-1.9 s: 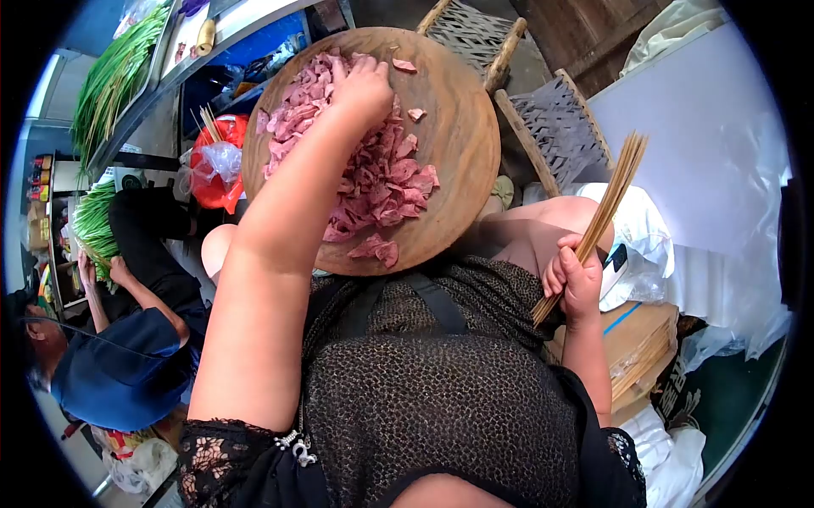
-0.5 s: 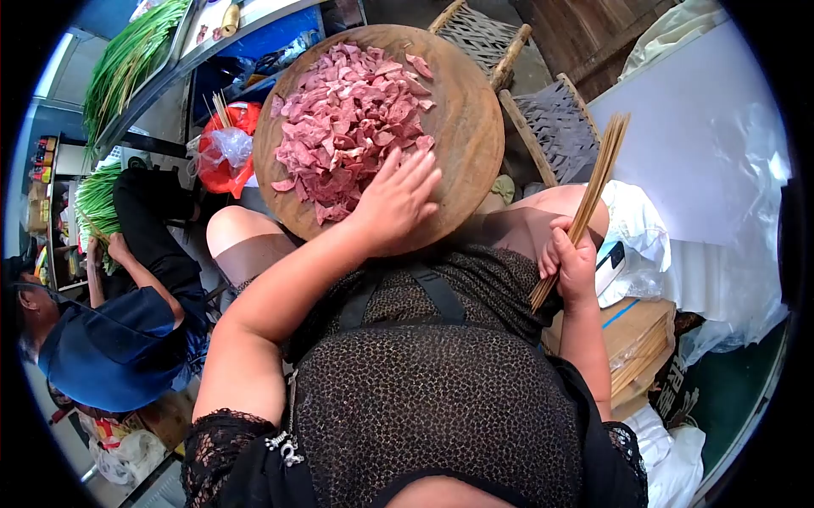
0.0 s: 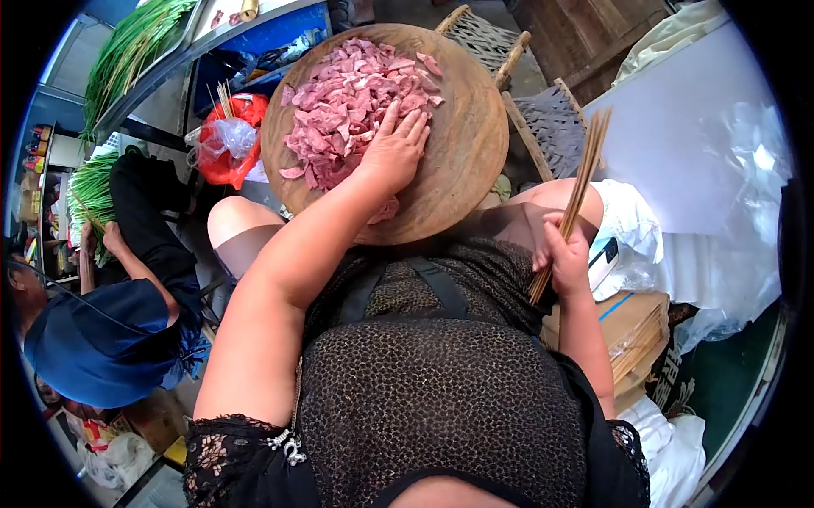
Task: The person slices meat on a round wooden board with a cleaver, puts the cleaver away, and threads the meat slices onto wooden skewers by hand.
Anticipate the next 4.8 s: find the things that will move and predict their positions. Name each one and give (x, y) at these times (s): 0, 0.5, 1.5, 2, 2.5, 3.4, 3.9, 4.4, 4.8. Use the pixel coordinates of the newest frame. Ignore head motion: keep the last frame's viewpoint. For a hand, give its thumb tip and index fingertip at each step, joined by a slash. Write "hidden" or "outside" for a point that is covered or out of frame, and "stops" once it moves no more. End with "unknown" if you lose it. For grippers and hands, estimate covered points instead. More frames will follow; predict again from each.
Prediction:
bundle of wooden skewers: (575, 203) (511, 136) (450, 170) (452, 175) (449, 174) (454, 169) (476, 163) (476, 165) (467, 167)
single wooden skewer: hidden hidden (400, 165) (398, 167) (395, 165) (405, 161) (436, 154) (437, 153) (423, 155)
pile of meat slices: (356, 108) (355, 125) stops
small fatty meat piece: hidden hidden (337, 126) (348, 121) (346, 123) (397, 146) (436, 147) (437, 150) (427, 157)
left hand: (422, 151)/(426, 126) (365, 153)/(361, 146) (331, 131)/(348, 120) (337, 127)/(355, 118) (337, 127)/(355, 121) (393, 145)/(408, 146) (405, 193)/(401, 187) (409, 196)/(405, 189) (406, 176)/(407, 155)
right hand: (551, 225)/(546, 220) (507, 175)/(496, 180) (444, 203)/(442, 197) (446, 208)/(437, 199) (445, 210)/(437, 200) (446, 205)/(439, 196) (462, 190)/(456, 182) (464, 192)/(457, 184) unknown

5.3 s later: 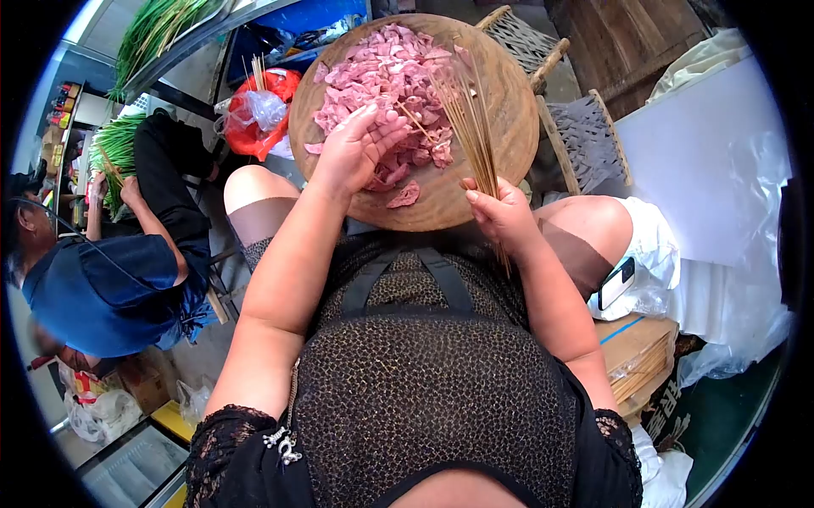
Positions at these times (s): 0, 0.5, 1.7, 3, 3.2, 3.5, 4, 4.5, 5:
bundle of wooden skewers: (482, 163) (494, 156) (481, 154) (478, 155) (479, 154) (484, 155) (488, 154) (478, 152) (471, 149)
single wooden skewer: (432, 144) (448, 128) (450, 123) (444, 122) (443, 119) (455, 123) hidden hidden hidden
small fatty meat piece: (441, 152) (454, 137) (455, 133) (450, 136) (452, 135) (460, 133) (464, 128) (452, 130) (444, 132)
left hand: (371, 112)/(383, 111) (389, 118)/(400, 113) (451, 175)/(452, 183) (452, 181)/(453, 187) (452, 180)/(454, 184) (448, 170)/(451, 175) (433, 170)/(437, 157) (459, 174)/(463, 164) (451, 178)/(450, 174)
right hand: (472, 192)/(466, 183) (477, 183)/(472, 174) (461, 182)/(462, 178) (461, 182)/(459, 183) (463, 184)/(460, 181) (467, 182)/(464, 178) (469, 178)/(464, 176) (464, 180)/(461, 177) (458, 179)/(456, 174)

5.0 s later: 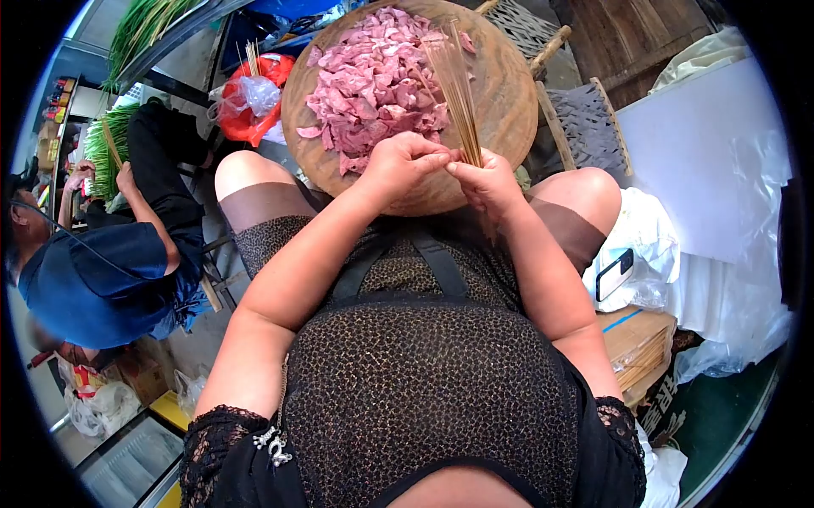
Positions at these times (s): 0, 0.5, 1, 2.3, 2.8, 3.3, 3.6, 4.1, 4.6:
bundle of wooden skewers: (467, 132) (457, 149) (459, 148) (465, 147) (469, 148) (482, 145) (492, 142) (464, 152) (464, 151)
single wooden skewer: hidden (413, 135) (413, 134) (417, 132) (422, 132) (444, 123) (457, 118) (417, 140) (416, 139)
small fatty meat piece: (439, 114) (422, 141) (422, 140) (429, 141) (434, 141) (445, 124) (458, 118) (428, 146) (427, 145)
left hand: (445, 161)/(445, 158) (360, 91)/(367, 86) (352, 86)/(359, 81) (369, 85)/(382, 86) (383, 88)/(397, 88) (423, 124)/(434, 120) (405, 117)/(415, 110) (345, 79)/(365, 73) (362, 87)/(366, 71)
right hand: (453, 162)/(451, 157) (455, 173)/(451, 180) (457, 177)/(459, 180) (457, 176)/(457, 167) (461, 179)/(462, 173) (467, 168)/(469, 165) (480, 161)/(479, 158) (458, 181)/(460, 179) (457, 181)/(459, 180)

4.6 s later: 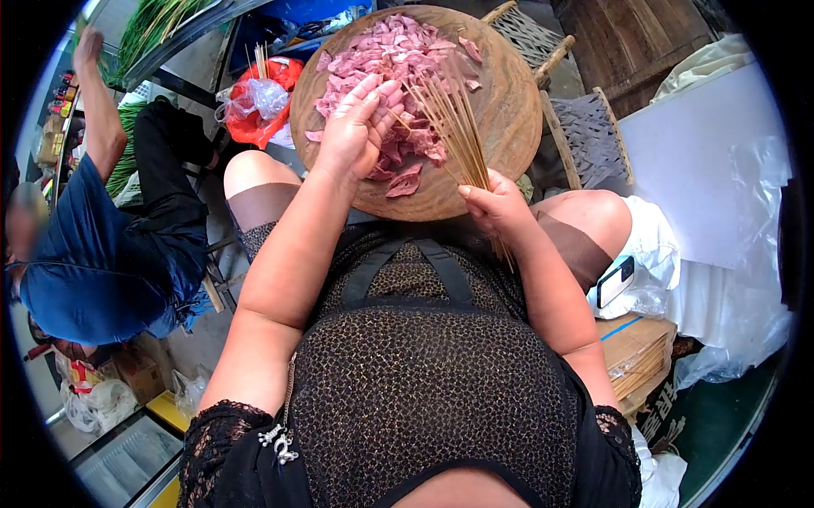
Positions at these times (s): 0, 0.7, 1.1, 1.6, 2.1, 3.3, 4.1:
bundle of wooden skewers: (471, 157) (475, 157) (493, 151) (478, 157) (473, 156) (476, 149) (483, 152)
single wooden skewer: (425, 145) (437, 145) (457, 135) (435, 147) (428, 141) (432, 137) (442, 139)
small fatty meat piece: (435, 151) (439, 147) (458, 134) (443, 152) (438, 150) (440, 146) (446, 144)
pink meat slice: (403, 183) (403, 183) (411, 177) (388, 109) (381, 102) (392, 102) (415, 100)
left hand: (373, 93)/(377, 77) (416, 115)/(414, 96) (410, 184)/(401, 179) (381, 96)/(386, 98) (370, 86)/(380, 89) (383, 89)/(396, 93) (411, 94)/(423, 96)
right hand: (464, 187)/(466, 186) (466, 181)/(468, 180) (480, 172)/(481, 172) (471, 186)/(474, 185) stops

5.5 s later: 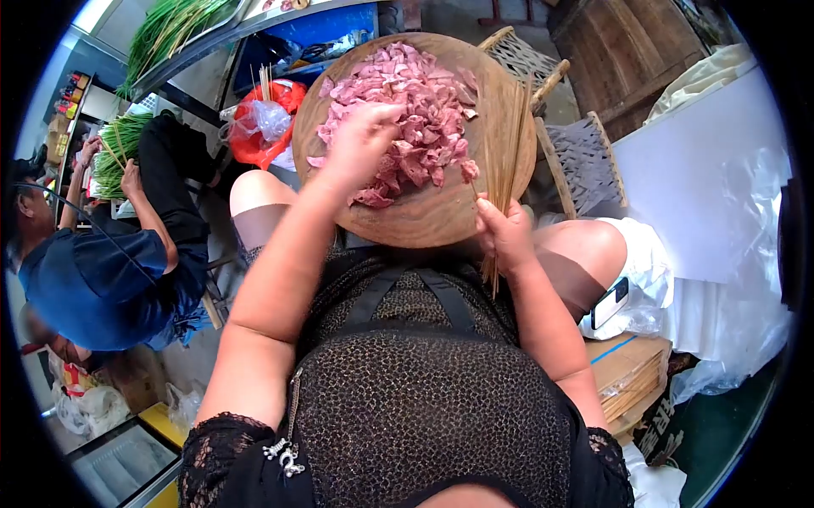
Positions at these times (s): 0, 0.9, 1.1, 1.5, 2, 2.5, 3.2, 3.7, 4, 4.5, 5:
bundle of wooden skewers: (501, 187) (473, 187) (468, 185) (471, 189) (474, 189) (479, 188) (495, 189) (541, 174) (543, 179) (519, 219) (468, 183)
single wooden skewer: (466, 160) (429, 175) (422, 172) (426, 176) (430, 174) (437, 172) (456, 169) (518, 140) (511, 149) stops
small fatty meat piece: (469, 170) (441, 189) (438, 188) (441, 192) (442, 189) (447, 186) (460, 175) (521, 150) (513, 155) stops
pink meat slice: (460, 150) (424, 171) (421, 171) (423, 175) (426, 171) (433, 169) (447, 156) (516, 131) (509, 135) stops
pink meat slice: hidden (365, 115) (362, 114) (363, 117) (382, 122) (393, 122) (432, 126) (513, 106) (502, 114) stops
left hand: (393, 130)/(402, 106) (360, 108)/(371, 106) (357, 106)/(368, 102) (353, 105)/(363, 102) (369, 111)/(379, 110) (387, 110)/(398, 113) (427, 114)/(434, 110) (446, 116)/(450, 104) (442, 159)/(447, 150) (451, 160)/(456, 147) (369, 117)/(380, 112)
right hand: (483, 202)/(480, 198) (468, 215)/(465, 214) (463, 215)/(461, 217) (465, 219)/(463, 220) (465, 216)/(465, 215) (468, 216)/(467, 213) (483, 211)/(478, 208) (525, 184)/(521, 183) (531, 189)/(525, 192) (496, 238)/(482, 236) (458, 215)/(451, 204)

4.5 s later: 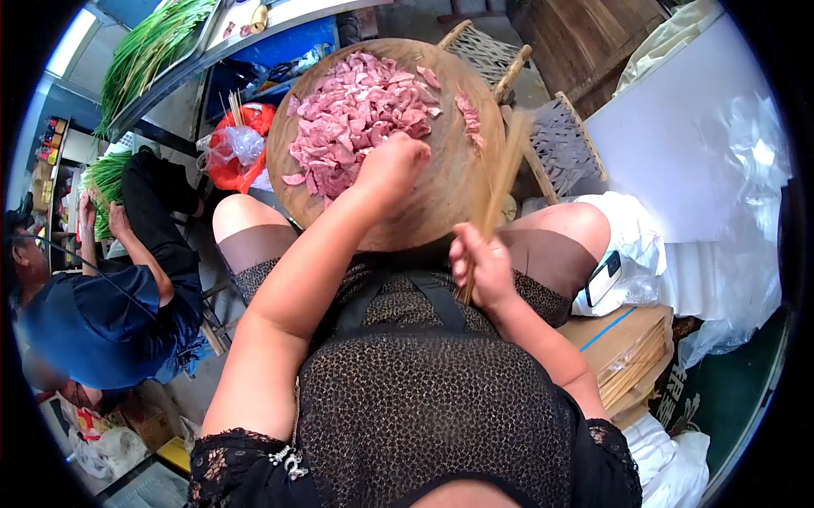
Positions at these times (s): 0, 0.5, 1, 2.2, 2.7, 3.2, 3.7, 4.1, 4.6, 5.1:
bundle of wooden skewers: (492, 207) (437, 179) (429, 187) (437, 186) (439, 186) (445, 183) (438, 192) (439, 188) (454, 184) (449, 186)
pale fatty meat piece: hidden (340, 135) (340, 137) (353, 140) (359, 138) (360, 141) (360, 144) (384, 163) (411, 172) (404, 179)
left hand: (418, 159)/(422, 146) (333, 129)/(344, 123) (330, 129)/(342, 126) (345, 136)/(357, 132) (349, 133)/(363, 132) (351, 134)/(364, 140) (352, 139)/(367, 144) (385, 159)/(395, 162) (389, 145)/(398, 135) (324, 110)/(337, 104)
right hand: (471, 228)/(458, 229) (431, 211)/(423, 202) (425, 222)/(420, 216) (433, 219)/(427, 209) (431, 225)/(426, 216) (434, 220)/(428, 209) (426, 228)/(420, 218) (423, 221)/(417, 211) (436, 213)/(429, 205) (434, 221)/(425, 212)

